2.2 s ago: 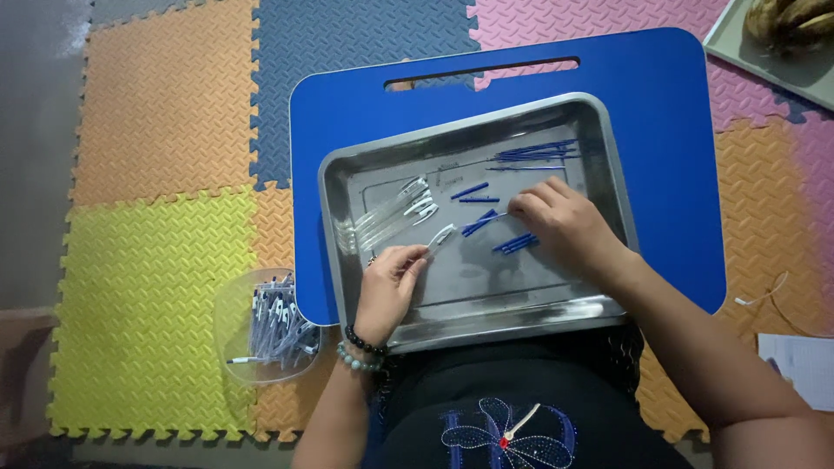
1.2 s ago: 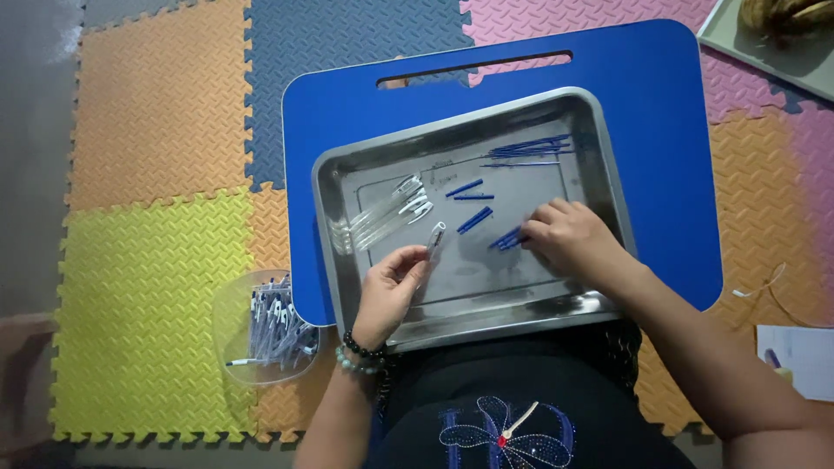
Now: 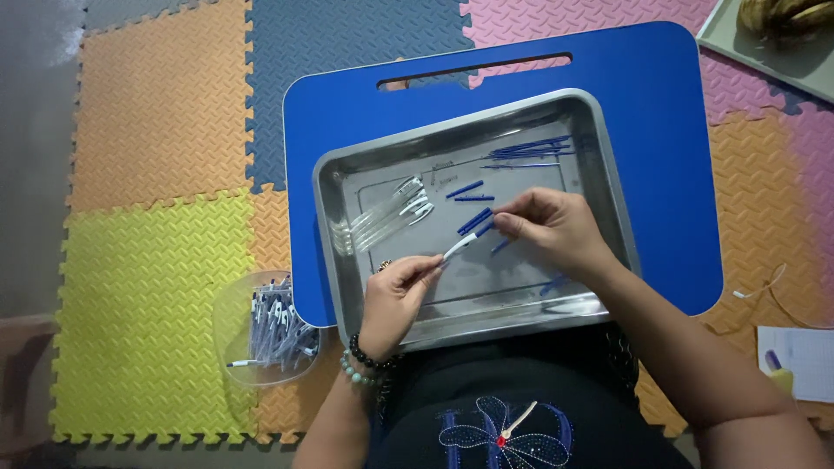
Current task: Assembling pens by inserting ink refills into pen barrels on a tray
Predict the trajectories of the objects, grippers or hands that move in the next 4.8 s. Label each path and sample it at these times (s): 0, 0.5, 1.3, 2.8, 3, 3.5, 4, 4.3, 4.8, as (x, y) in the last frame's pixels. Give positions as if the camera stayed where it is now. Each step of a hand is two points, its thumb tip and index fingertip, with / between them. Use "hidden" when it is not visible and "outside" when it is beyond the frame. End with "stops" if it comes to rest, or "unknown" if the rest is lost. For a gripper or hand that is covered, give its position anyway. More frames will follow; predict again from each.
clear pen barrel with white clip: (448, 254) (453, 258) (272, 278) hidden hidden hidden hidden hidden hidden
thin blue ink refill: (521, 165) (521, 165) (521, 165) (521, 165) (521, 165) (519, 168) (487, 205) (486, 207) (480, 221)
left hand: (440, 269)/(443, 261) (442, 274)/(446, 264) (266, 297)/(271, 280) (425, 265)/(431, 253) (426, 266)/(433, 256) (427, 269)/(435, 261) (417, 263)/(424, 252) (416, 260)/(423, 252) (429, 271)/(438, 264)
right hand: (497, 221)/(496, 214) (487, 234)/(484, 232) (499, 172)/(499, 170) (468, 224)/(464, 218) (471, 225)/(465, 221) (537, 166)/(537, 170) (508, 197)/(511, 196) (512, 199)/(515, 198) (505, 199)/(499, 189)

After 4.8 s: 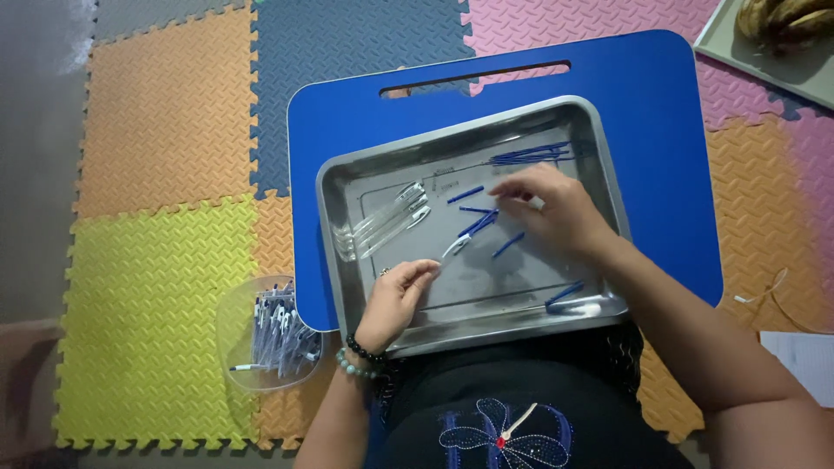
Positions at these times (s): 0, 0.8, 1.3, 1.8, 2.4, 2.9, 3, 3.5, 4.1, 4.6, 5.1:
clear pen barrel with white clip: (446, 255) (442, 251) (446, 257) (450, 257) (455, 255) (459, 261) (457, 262) (456, 265) (453, 261) (241, 319) hidden
short blue pen plunger: (508, 245) (480, 225) (479, 230) (484, 227) hidden hidden hidden hidden hidden hidden hidden
left hand: (430, 275)/(439, 268) (427, 272)/(434, 261) (429, 275)/(438, 266) (431, 277)/(440, 266) (435, 273)/(442, 265) (437, 284)/(446, 276) (435, 284)/(445, 275) (437, 290)/(445, 277) (435, 282)/(443, 272) (230, 336)/(236, 332) (394, 249)/(392, 236)
right hand: (504, 203)/(498, 194) (497, 226)/(497, 218) (494, 223)/(496, 210) (494, 218)/(495, 216) (489, 224)/(492, 238) (487, 238)/(491, 243) (487, 235)/(491, 244) (484, 238)/(498, 252) (477, 219)/(497, 260) (455, 181)/(458, 178) (470, 189)/(472, 182)

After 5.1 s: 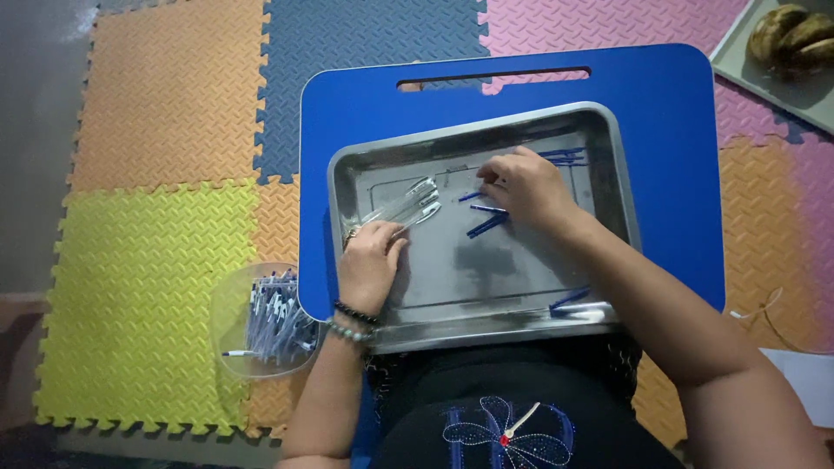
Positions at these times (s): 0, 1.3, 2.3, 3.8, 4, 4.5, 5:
clear pen barrel with white clip: (410, 223) (440, 250) (438, 240) (453, 249) (453, 249) (459, 257) (464, 259)
short blue pen plunger: (569, 297) (569, 297) (569, 297) hidden hidden (508, 230) (500, 240)
left hand: (403, 241)/(401, 229) (434, 262)/(439, 253) (425, 257)/(430, 248) (443, 266)/(451, 257) (443, 268)/(450, 259) (448, 273)/(452, 262) (450, 275)/(457, 268)
right hand: (484, 186)/(487, 179) (539, 165)/(537, 168) (519, 201)/(521, 200) (556, 303)/(560, 294) (562, 304)/(567, 297) (511, 234)/(510, 227) (502, 240)/(502, 224)

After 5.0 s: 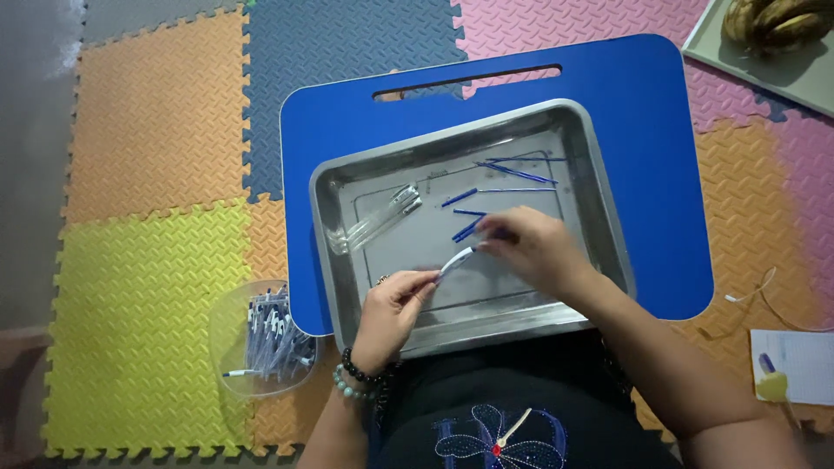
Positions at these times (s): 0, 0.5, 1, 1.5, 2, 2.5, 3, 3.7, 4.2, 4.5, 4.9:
clear pen barrel with white clip: (447, 267) (447, 263) (445, 263) (447, 271) (309, 283) hidden hidden hidden hidden hidden hidden
clear pen barrel with white clip: hidden hidden hidden hidden hidden hidden (390, 220) (424, 252) (419, 254) (420, 258) (430, 262)
thin blue ink refill: (517, 190) (517, 190) (517, 190) (517, 190) (517, 190) (517, 190) (517, 190) (517, 190) (517, 200) (477, 217) (472, 228)
left hand: (434, 284)/(441, 276) (430, 282)/(438, 274) (428, 280)/(436, 271) (434, 292)/(440, 281) (301, 294)/(310, 285) (314, 258)/(316, 248) (382, 230)/(384, 218) (421, 264)/(422, 253) (420, 271)/(417, 252) (425, 272)/(419, 251) (434, 275)/(429, 255)
right hand: (482, 246)/(481, 230) (487, 232)/(484, 230) (474, 239)/(474, 246) (473, 247)/(469, 247) (461, 204)/(461, 199) (440, 208)/(449, 205) (457, 213)/(460, 209) (458, 238)/(450, 237) (534, 197)/(537, 195) (502, 219)/(500, 214) (495, 219)/(494, 219)

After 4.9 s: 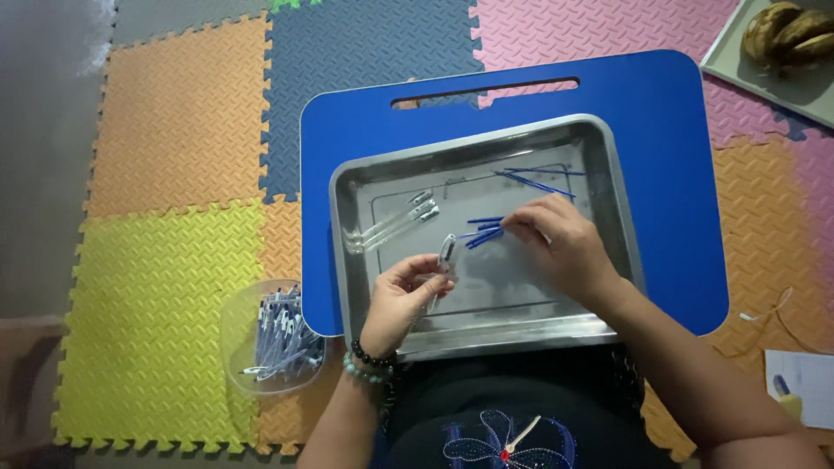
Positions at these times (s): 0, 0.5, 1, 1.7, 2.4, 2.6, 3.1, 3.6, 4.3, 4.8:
clear pen barrel with white clip: (443, 264) (453, 270) (437, 266) (440, 264) (447, 268) (452, 273) (456, 270) (456, 271) (426, 266) hidden
short blue pen plunger: hidden hidden (482, 226) (469, 241) (476, 256) (480, 259) hidden hidden hidden hidden
left hand: (447, 278)/(441, 257) (455, 284)/(454, 267) (438, 269)/(435, 255) (439, 275)/(439, 259) (439, 280)/(444, 268) (444, 282)/(449, 272) (448, 280)/(452, 272) (447, 281)/(452, 273) (417, 281)/(420, 273) (256, 303)/(245, 290)
right hand: (510, 224)/(508, 224) (504, 215)/(506, 189) (493, 230)/(491, 223) (482, 237)/(477, 231) (483, 259)/(487, 250) (483, 260)/(484, 253) (485, 260)/(487, 254) (484, 261)/(486, 258) (473, 247)/(473, 246) (457, 180)/(448, 174)

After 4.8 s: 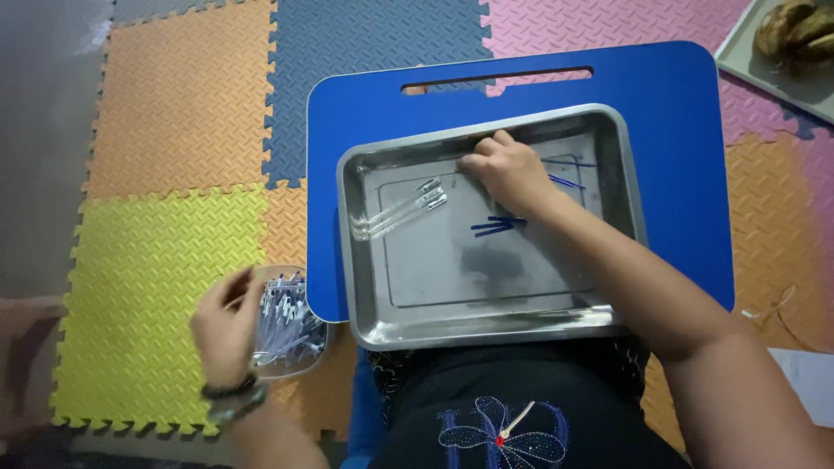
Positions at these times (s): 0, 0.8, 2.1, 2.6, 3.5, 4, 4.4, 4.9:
clear pen barrel with white clip: (407, 211) (410, 221) (455, 245) (439, 238) (448, 246) (458, 254) (446, 251) (450, 252)
thin blue ink refill: hidden hidden (551, 173) (538, 175) (505, 225) (487, 235) hidden hidden
short blue pen plunger: (506, 219) (506, 219) (506, 219) (506, 219) (506, 219) (507, 222) (508, 224) (488, 230)
left hand: (264, 287)/(252, 273) (409, 235)/(405, 225) (452, 260)/(450, 250) (432, 256)/(436, 245) (442, 260)/(445, 246) (453, 270)/(457, 257) (446, 267)/(446, 250) (447, 268)/(448, 254)
right hand: (469, 168)/(460, 162) (499, 184)/(490, 180) (480, 229)/(470, 223) (573, 189)/(578, 191) (531, 227)/(527, 222) (500, 232)/(482, 227) (526, 223)/(528, 221) (508, 233)/(505, 227)

